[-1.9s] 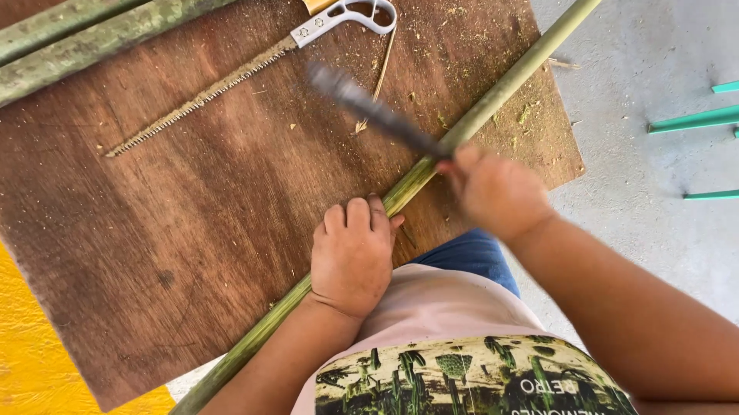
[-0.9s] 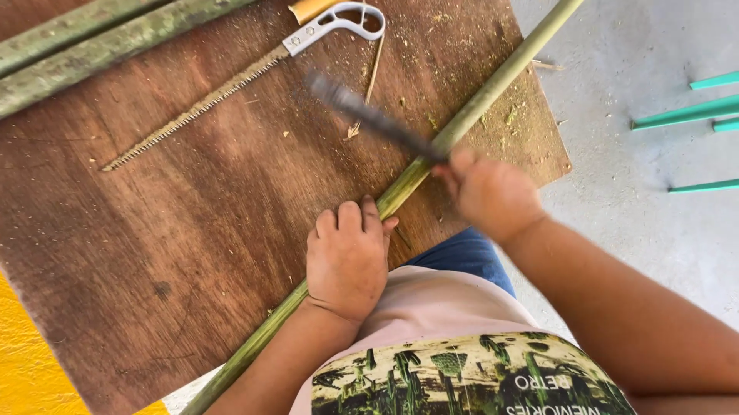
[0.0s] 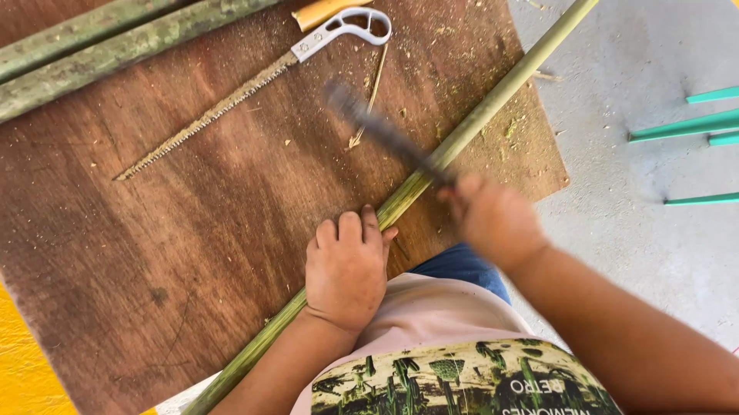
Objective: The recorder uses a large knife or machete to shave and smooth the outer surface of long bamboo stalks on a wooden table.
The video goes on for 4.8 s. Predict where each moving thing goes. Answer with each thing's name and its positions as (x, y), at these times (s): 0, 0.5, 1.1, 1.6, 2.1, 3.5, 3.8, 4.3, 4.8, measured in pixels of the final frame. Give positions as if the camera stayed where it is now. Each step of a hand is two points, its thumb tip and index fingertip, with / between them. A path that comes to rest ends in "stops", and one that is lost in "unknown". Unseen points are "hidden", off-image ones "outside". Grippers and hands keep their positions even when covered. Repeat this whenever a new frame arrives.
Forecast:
machete with wooden handle: (416, 158) (426, 137) (394, 184) (418, 144) (432, 130) (445, 128) (396, 164) (455, 103) (398, 162)
right hand: (445, 194)/(465, 187) (456, 170)/(479, 177) (428, 215)/(449, 207) (446, 176)/(468, 175) (452, 162)/(476, 170) (468, 162)/(492, 171) (431, 194)/(457, 187) (469, 134)/(492, 146) (431, 196)/(454, 192)

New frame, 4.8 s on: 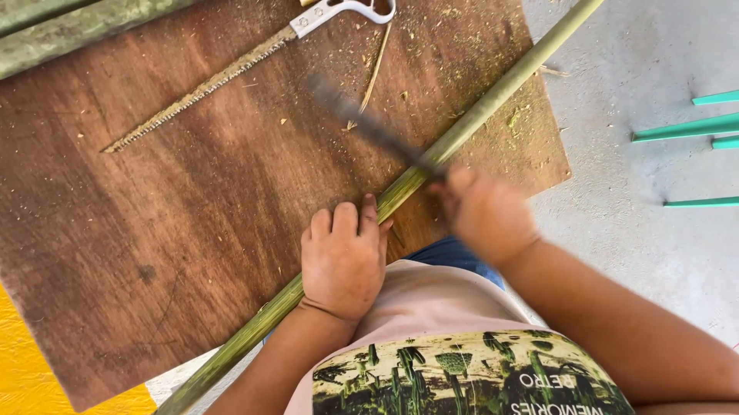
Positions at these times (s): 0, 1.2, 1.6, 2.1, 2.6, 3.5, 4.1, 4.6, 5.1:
machete with wooden handle: (406, 152) (470, 161) (464, 126) (404, 199) (410, 194) (381, 185) (446, 160) (464, 158) (420, 109)
long scraped green bamboo stalk: (406, 184) (409, 176) (397, 168) (397, 162) (396, 156) (372, 149) (374, 146) (343, 135) (339, 133)
left hand: (387, 226)/(371, 197) (380, 224)/(358, 197) (370, 213)/(349, 183) (369, 209)/(347, 179) (359, 207)/(341, 197) (331, 209)/(301, 170) (329, 208)/(306, 163) (297, 197)/(270, 145) (292, 185)/(277, 138)
right hand: (439, 187)/(463, 183) (475, 220)/(480, 204) (470, 219)/(474, 202) (452, 234)/(460, 215) (444, 234)/(460, 223) (428, 230)/(439, 209) (481, 239)/(478, 239) (508, 237)/(486, 238) (447, 165)/(472, 149)

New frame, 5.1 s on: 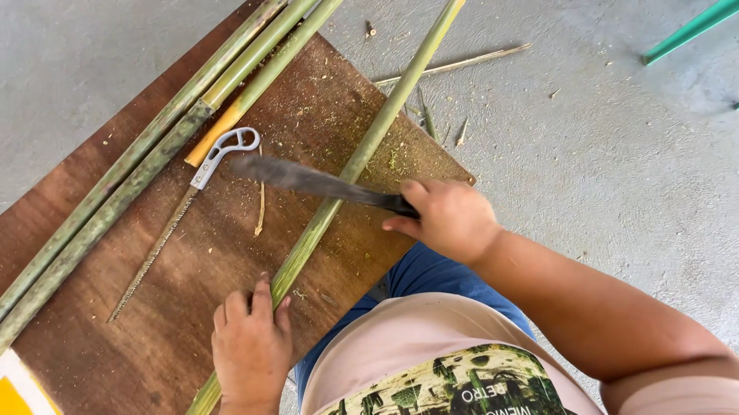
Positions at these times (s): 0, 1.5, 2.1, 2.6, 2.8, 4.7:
machete with wooden handle: (352, 193) (342, 214) stops
long scraped green bamboo stalk: (305, 247) (304, 265) (299, 265) (296, 265) (299, 269) (291, 256)
left hand: (285, 304)/(261, 278) (284, 323)/(265, 297) (279, 325)/(260, 300) (275, 325)/(256, 300) (278, 327)/(259, 302) (268, 318)/(248, 296)
right hand: (386, 227)/(409, 196) (529, 303)/(548, 306) (510, 348)/(506, 344) (505, 360)/(502, 349) (521, 348)/(527, 330) (552, 246)/(523, 201)

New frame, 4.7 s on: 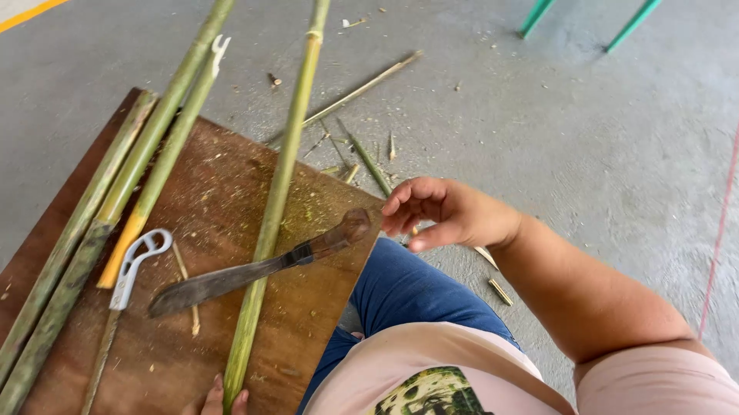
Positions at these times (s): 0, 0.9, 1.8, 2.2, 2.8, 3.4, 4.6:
machete with wooden handle: (268, 266) (310, 286) (332, 182) (359, 75) (248, 347) (306, 265) (274, 326)
long scraped green bamboo stalk: (247, 323) (260, 309) (254, 300) (252, 290) (247, 312) (256, 332) (251, 337)
left hand: (240, 392)/(214, 378) (258, 370)/(233, 356) (249, 367)/(219, 351) (222, 375)/(194, 359) (233, 386)/(212, 395) (246, 405)/(226, 402) (241, 401)/(227, 389)
right hand: (415, 248)/(388, 213) (320, 297)/(338, 271) (350, 223)/(367, 217) (357, 161)/(337, 129) (283, 353)/(277, 332) (327, 287)/(325, 279) (313, 337)/(306, 325)

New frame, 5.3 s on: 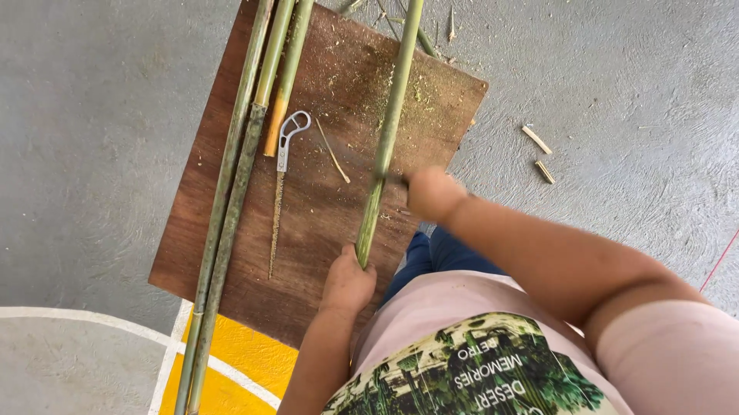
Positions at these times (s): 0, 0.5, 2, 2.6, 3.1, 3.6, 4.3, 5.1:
machete with wooden handle: (379, 173) (369, 204) (366, 203) (374, 127) (382, 162) (373, 190) (389, 156) (380, 137)
right hand: (418, 196)/(411, 190) (417, 211)/(410, 207) (415, 206)/(407, 200) (422, 160)/(416, 153) (417, 190)/(413, 185) (411, 217)/(405, 208) (412, 186)/(403, 171) (413, 180)/(409, 174)

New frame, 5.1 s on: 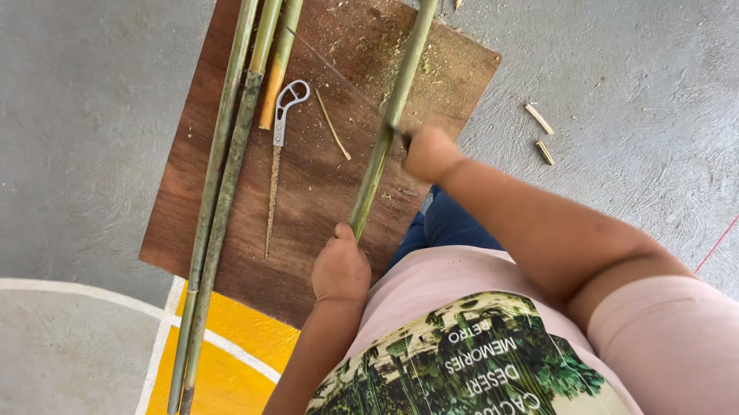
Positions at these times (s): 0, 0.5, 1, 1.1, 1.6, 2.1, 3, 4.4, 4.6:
machete with wooden handle: (379, 115) (370, 186) (363, 187) (386, 146) (396, 106) (361, 137) (379, 165) (388, 137) (383, 161)
left hand: (354, 246)/(344, 240) (354, 244)/(344, 237) (356, 247)/(344, 238) (359, 250)/(346, 240) (374, 255)/(363, 246) (376, 258)/(368, 246) (376, 251)/(369, 242) (375, 260)/(368, 248) (371, 260)/(367, 253)
right hand: (412, 160)/(409, 155) (405, 207)/(400, 196) (407, 203)/(403, 195) (419, 167)/(408, 158) (430, 133)/(419, 123) (409, 161)/(399, 153) (418, 184)/(398, 169) (420, 152)/(408, 146) (420, 182)/(411, 172)

